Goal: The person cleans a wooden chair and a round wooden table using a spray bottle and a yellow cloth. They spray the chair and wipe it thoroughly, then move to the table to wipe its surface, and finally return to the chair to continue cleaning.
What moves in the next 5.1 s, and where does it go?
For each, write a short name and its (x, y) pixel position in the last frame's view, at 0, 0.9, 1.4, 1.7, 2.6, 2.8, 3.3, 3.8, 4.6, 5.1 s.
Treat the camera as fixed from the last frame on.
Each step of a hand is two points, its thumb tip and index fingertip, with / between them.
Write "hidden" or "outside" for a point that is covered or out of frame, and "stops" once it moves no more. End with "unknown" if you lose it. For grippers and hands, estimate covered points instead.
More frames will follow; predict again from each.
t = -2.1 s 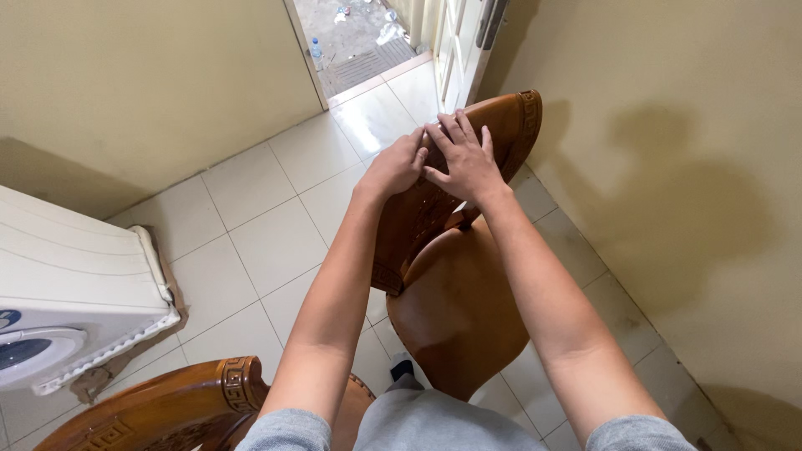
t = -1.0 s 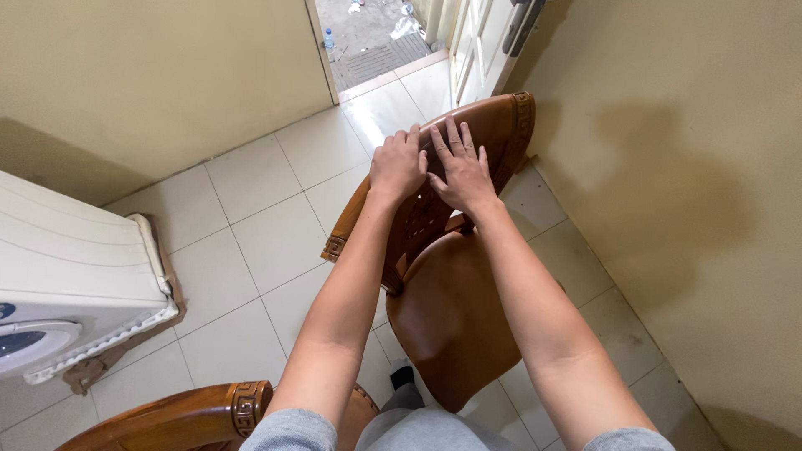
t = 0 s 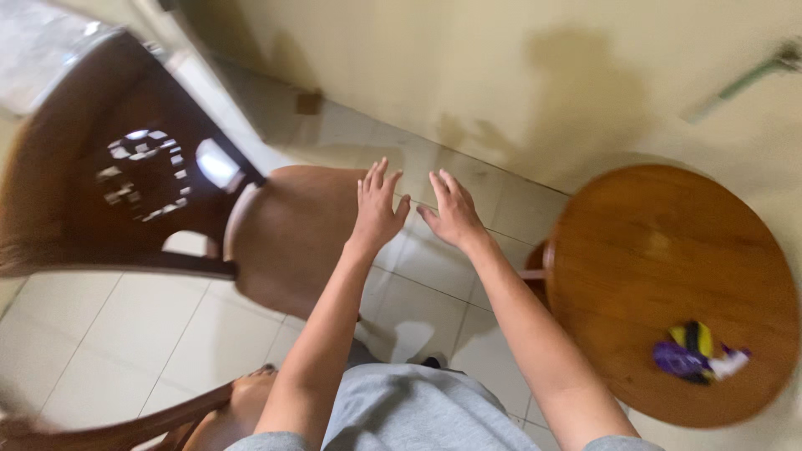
purple spray bottle: (693, 362) (693, 362) (693, 362) (693, 362) (650, 367) (658, 364) (673, 353) (665, 334) (656, 369) (592, 378)
yellow cloth with black trim: (693, 341) (693, 341) (693, 341) (693, 341) (693, 341) (693, 341) (693, 341) (646, 296) (643, 331) (567, 364)
left hand: (405, 199)/(399, 171) (488, 297)/(502, 272) (554, 363)/(570, 339) (613, 385)/(619, 353) (648, 379)/(642, 363) (661, 377)/(648, 363) (622, 322)/(616, 315) (615, 309)/(592, 296) (607, 336)/(599, 318) (533, 337)/(512, 320)
right hand: (419, 210)/(436, 172) (487, 303)/(517, 295) (562, 377)/(588, 376) (602, 393)/(635, 385) (641, 370)/(669, 351) (649, 363)/(664, 350) (668, 342)/(673, 327) (658, 330)/(666, 312) (644, 356)/(642, 340) (570, 358)/(568, 353)

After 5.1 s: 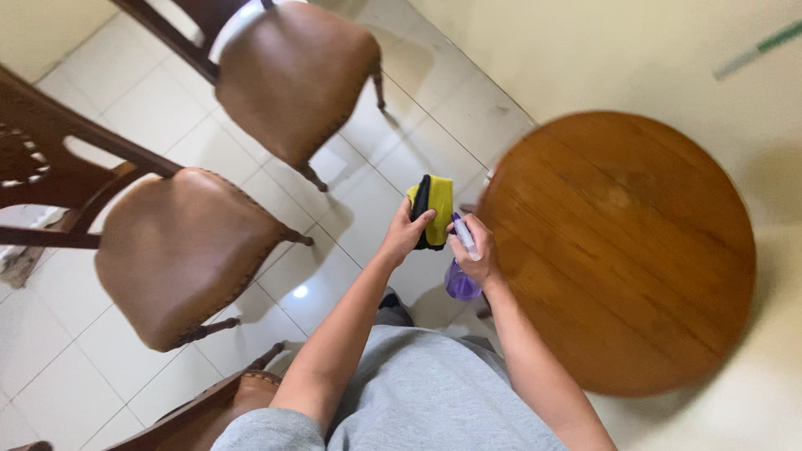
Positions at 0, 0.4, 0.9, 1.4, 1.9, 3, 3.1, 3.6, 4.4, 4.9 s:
purple spray bottle: (462, 263) (421, 179) (424, 110) (402, 71) (373, 46) (348, 19) (345, 19) (322, 6) (287, 3) (259, 19)
yellow cloth with black trim: (431, 209) (374, 159) (374, 98) (327, 45) outside outside outside outside outside outside
left hand: (434, 210)/(427, 191) (379, 156)/(358, 151) (368, 100)/(371, 97) (330, 52)/(321, 52) outside outside outside outside outside (259, 3)/outside
right hand: (453, 236)/(454, 230) (405, 153)/(403, 147) (400, 97)/(397, 89) (375, 53)/(373, 51) (353, 16)/(348, 15) outside outside outside (284, 8)/outside outside

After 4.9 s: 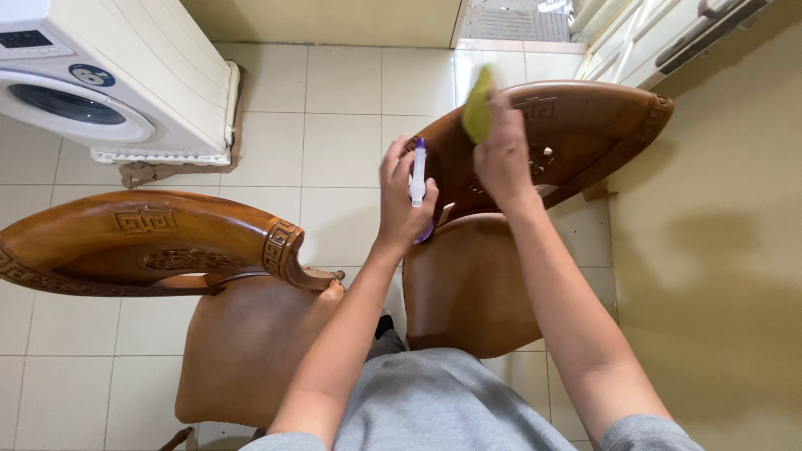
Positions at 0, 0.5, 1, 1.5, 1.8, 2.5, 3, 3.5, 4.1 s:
purple spray bottle: (420, 190) (426, 175) (432, 162) (427, 157) (424, 163) (423, 164) (422, 165) (428, 168) (428, 183)
yellow cloth with black trim: (479, 106) (484, 92) (520, 65) (504, 72) (519, 68) (495, 88) (470, 125) (461, 135) (450, 168)
left hand: (429, 180)/(420, 150) (430, 172)/(429, 141) (439, 160)/(438, 129) (437, 150)/(447, 127) (437, 154)/(445, 132) (435, 158)/(442, 135) (434, 162)/(443, 136) (436, 169)/(439, 143) (436, 181)/(440, 160)
right hand: (487, 138)/(489, 86) (476, 107)/(473, 74) (503, 81)/(509, 44) (496, 101)/(500, 64) (509, 91)/(517, 48) (486, 118)/(491, 77) (453, 158)/(485, 114) (441, 166)/(459, 122) (431, 200)/(442, 166)

